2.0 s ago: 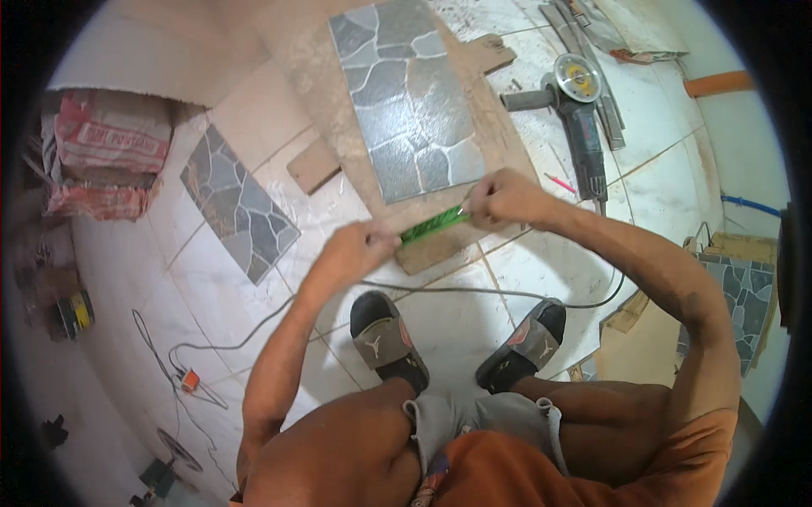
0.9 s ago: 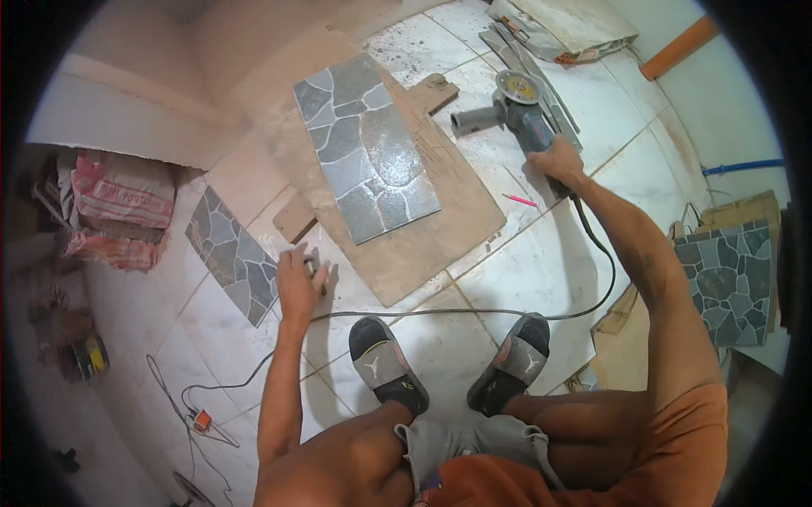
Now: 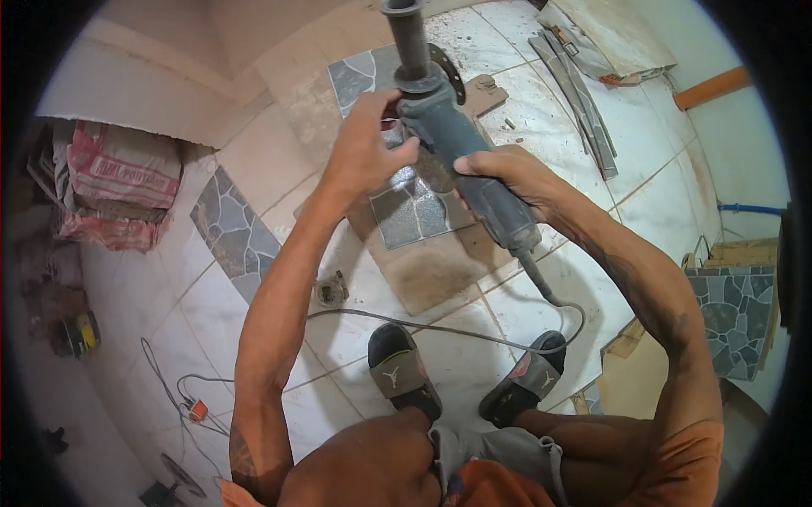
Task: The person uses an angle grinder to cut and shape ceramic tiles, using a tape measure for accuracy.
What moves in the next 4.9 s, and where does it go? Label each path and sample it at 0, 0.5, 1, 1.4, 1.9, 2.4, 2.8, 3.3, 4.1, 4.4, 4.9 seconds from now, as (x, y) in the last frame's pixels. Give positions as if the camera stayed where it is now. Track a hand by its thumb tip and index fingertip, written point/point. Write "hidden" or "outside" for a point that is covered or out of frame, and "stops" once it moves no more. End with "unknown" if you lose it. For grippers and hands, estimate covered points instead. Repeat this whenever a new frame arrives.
angle grinder: (457, 146) (407, 86) (394, 61) (401, 64) (398, 66) (400, 67) stops
left hand: (418, 138)/(404, 92) (364, 76)/(354, 61) (412, 43)/(403, 54) (413, 49)/(402, 61) stops
right hand: (462, 158)/(458, 177) (392, 100)/(392, 114) (383, 104)/(402, 104) (386, 97)/(412, 98) (384, 96)/(409, 98) (389, 95)/(410, 98) (393, 98)/(410, 97) (383, 95)/(409, 99) stops

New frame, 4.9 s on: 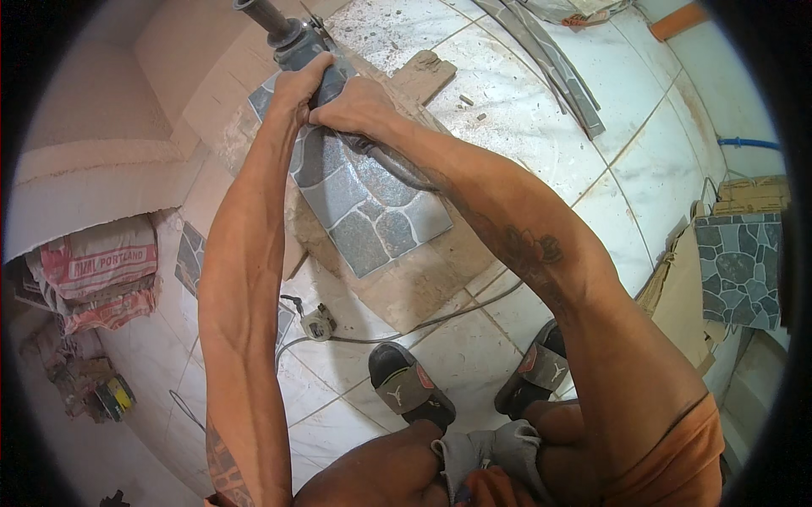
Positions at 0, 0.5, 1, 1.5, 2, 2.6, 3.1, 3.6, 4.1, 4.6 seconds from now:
angle grinder: (324, 77) (324, 80) (329, 80) (327, 83) (332, 87) (334, 90) (336, 94) (334, 91) (336, 97) (339, 101)
left hand: (332, 53)/(327, 60) (334, 55)/(329, 66) (339, 55)/(331, 68) (335, 57)/(330, 70) (338, 62)/(331, 76) (341, 66)/(336, 79) (342, 69)/(338, 83) (343, 66)/(335, 80) (341, 69)/(332, 86) (348, 73)/(339, 88)

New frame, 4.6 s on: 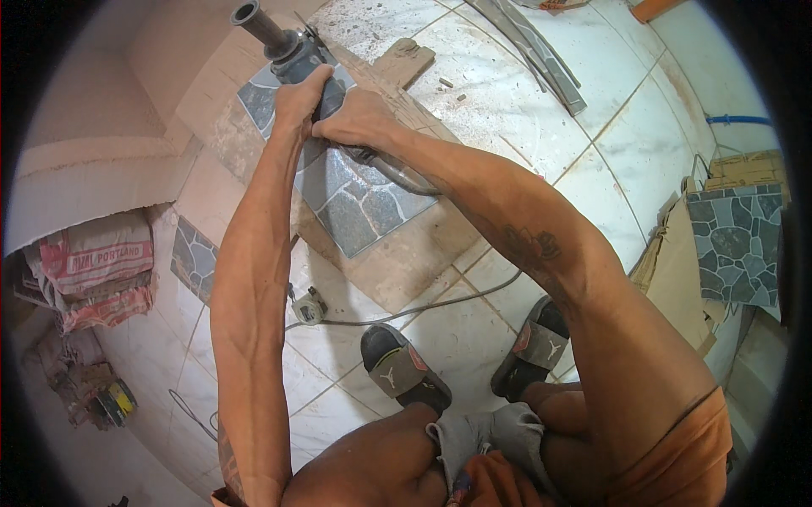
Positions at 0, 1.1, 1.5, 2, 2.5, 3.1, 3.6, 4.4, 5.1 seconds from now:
angle grinder: (325, 89) (333, 97) (334, 98) (336, 102) (339, 105) (343, 111) (342, 109) (348, 116) (348, 123)
left hand: (332, 62)/(325, 78) (337, 71)/(332, 84) (341, 71)/(334, 85) (339, 78)/(335, 88) (344, 77)/(338, 90) (346, 86)/(342, 97) (348, 83)/(345, 95) (350, 90)/(346, 104) (353, 96)/(347, 108)
right hand: (319, 127)/(352, 116) (329, 136)/(357, 123) (327, 138)/(359, 126) (329, 145)/(359, 129) (334, 148)/(364, 135) (342, 153)/(369, 140) (337, 153)/(367, 137) (347, 159)/(372, 144) (352, 164)/(377, 151)

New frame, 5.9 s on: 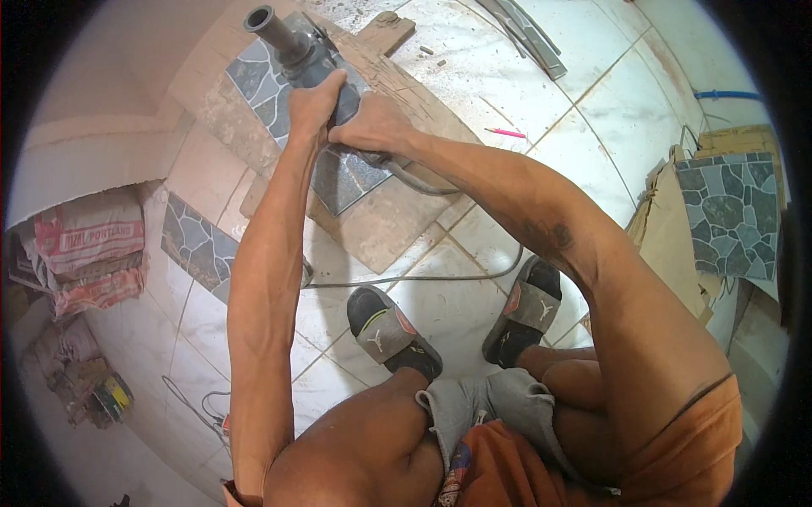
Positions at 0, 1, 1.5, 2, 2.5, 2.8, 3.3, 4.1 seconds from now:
angle grinder: (339, 94) (343, 99) (345, 102) (350, 106) (352, 111) (353, 113) (357, 116) hidden
left hand: (345, 68)/(338, 80) (347, 73)/(342, 87) (348, 78)/(343, 89) (353, 81)/(346, 90) (354, 84)/(348, 93) (357, 88)/(351, 96) (360, 90)/(355, 99) unknown
right hand: (340, 133)/(366, 120) (345, 141)/(370, 127) (347, 146)/(369, 131) (349, 148)/(375, 133) (352, 152)/(377, 137) (354, 156)/(380, 139) (355, 158)/(381, 141) unknown

